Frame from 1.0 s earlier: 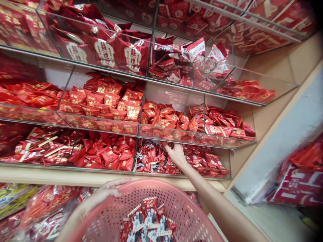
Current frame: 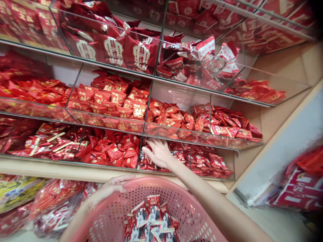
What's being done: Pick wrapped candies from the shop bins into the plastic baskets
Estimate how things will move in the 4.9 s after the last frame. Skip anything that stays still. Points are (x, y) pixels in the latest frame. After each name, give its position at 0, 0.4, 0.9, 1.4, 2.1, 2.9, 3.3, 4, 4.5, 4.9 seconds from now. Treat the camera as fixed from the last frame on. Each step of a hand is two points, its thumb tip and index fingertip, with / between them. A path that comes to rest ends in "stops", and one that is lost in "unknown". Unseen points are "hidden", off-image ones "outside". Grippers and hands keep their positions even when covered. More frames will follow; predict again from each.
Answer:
pink perforated plastic basket: (151, 215) (148, 212) (148, 212) (150, 214) (149, 217) (148, 219) (147, 225) (145, 241) outside (145, 240)
red candy packet with couple picture: hidden hidden hidden hidden hidden (172, 165) (173, 174) (162, 193) (167, 199) (167, 213)
right hand: (143, 149)/(144, 142) (141, 140)/(141, 137) unknown

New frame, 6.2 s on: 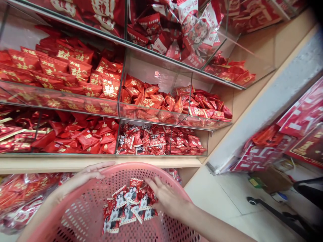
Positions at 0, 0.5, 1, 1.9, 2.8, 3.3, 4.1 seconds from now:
pink perforated plastic basket: (123, 208) (123, 209) (122, 206) (121, 206) (121, 213) (121, 214) (124, 198)
red candy packet with couple picture: (144, 198) (143, 194) (139, 192) (138, 192) hidden hidden hidden
red candy packet with couple picture: hidden hidden hidden (127, 148) (115, 185) (120, 193) (116, 196)
left hand: (103, 176)/(114, 163) (102, 179)/(114, 165) (101, 180)/(114, 165) (99, 182)/(112, 166) stops
right hand: (154, 207)/(145, 180) (144, 202)/(144, 192) (131, 208)/(140, 189) (126, 145)/(129, 153) (123, 179)/(127, 184) (126, 178)/(125, 181) (113, 188)/(113, 184)

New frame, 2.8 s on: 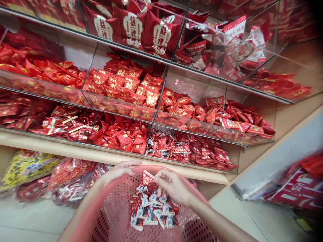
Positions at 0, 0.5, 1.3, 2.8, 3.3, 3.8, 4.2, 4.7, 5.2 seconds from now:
pink perforated plastic basket: (149, 208) (149, 210) (151, 195) (153, 196) (152, 199) (152, 209) (152, 213) (152, 213) (153, 209)
red candy packet with couple picture: (147, 181) (146, 190) stops
red candy packet with couple picture: hidden hidden hidden hidden (186, 146) (172, 170) (187, 207) (178, 201) (179, 202)
right hand: (155, 176)/(157, 182) (152, 177)/(151, 180) (143, 183)/(143, 180) (183, 149)/(188, 157) (189, 141)/(188, 148) (183, 178)/(180, 180) (191, 198)/(192, 205) (179, 187)/(179, 192) (177, 186)/(175, 189)

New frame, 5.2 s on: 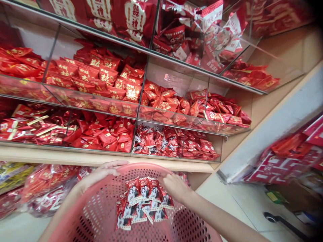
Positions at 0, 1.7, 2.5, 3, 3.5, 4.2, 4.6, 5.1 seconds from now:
red candy packet with couple picture: hidden (169, 141) (152, 181) (145, 185) stops
red candy packet with couple picture: hidden hidden hidden hidden hidden hidden (171, 144) (162, 174)
right hand: (165, 181)/(163, 185) (171, 145)/(171, 139) (154, 178)/(161, 181) (144, 181)/(153, 181) (149, 170)/(152, 169) (167, 151)/(173, 147) (170, 150)/(173, 145) (167, 177)/(157, 165)

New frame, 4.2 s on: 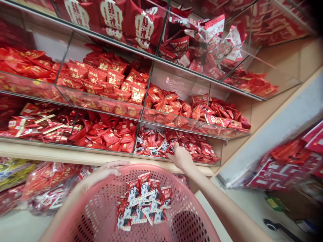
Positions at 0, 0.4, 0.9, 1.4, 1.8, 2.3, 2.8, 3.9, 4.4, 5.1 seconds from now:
red candy packet with couple picture: hidden (172, 146) (163, 175) (158, 185) (158, 184) (158, 183) (159, 183) (158, 183) hidden hidden
red candy packet with couple picture: hidden hidden hidden hidden hidden hidden hidden (166, 173) (153, 176) (155, 175)
right hand: (168, 153)/(174, 148) (171, 151)/(174, 147) (169, 178)/(158, 166) (166, 180)/(152, 180) (166, 178)/(153, 175) (156, 148)/(148, 141) (155, 145)/(149, 137) (168, 172)/(169, 177) (153, 172)/(158, 175) (159, 178)/(156, 174)

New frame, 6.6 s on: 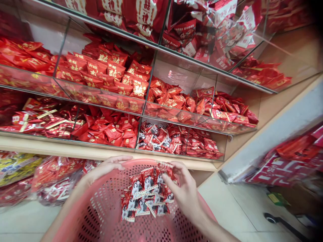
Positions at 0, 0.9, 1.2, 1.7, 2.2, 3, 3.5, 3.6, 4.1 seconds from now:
red candy packet with couple picture: (164, 173) (155, 174) (155, 175) (156, 176) (156, 177) (155, 176) (155, 176) (155, 176) hidden
red candy packet with couple picture: hidden hidden hidden hidden hidden hidden (158, 139) (159, 139) (142, 180)
right hand: (166, 177)/(169, 168) (154, 171)/(159, 168) (159, 169)/(163, 162) (162, 187)/(154, 170) (162, 189)/(158, 168) (152, 145)/(159, 154) (160, 141)/(161, 147) (162, 141)/(161, 146) (146, 169)/(149, 175)

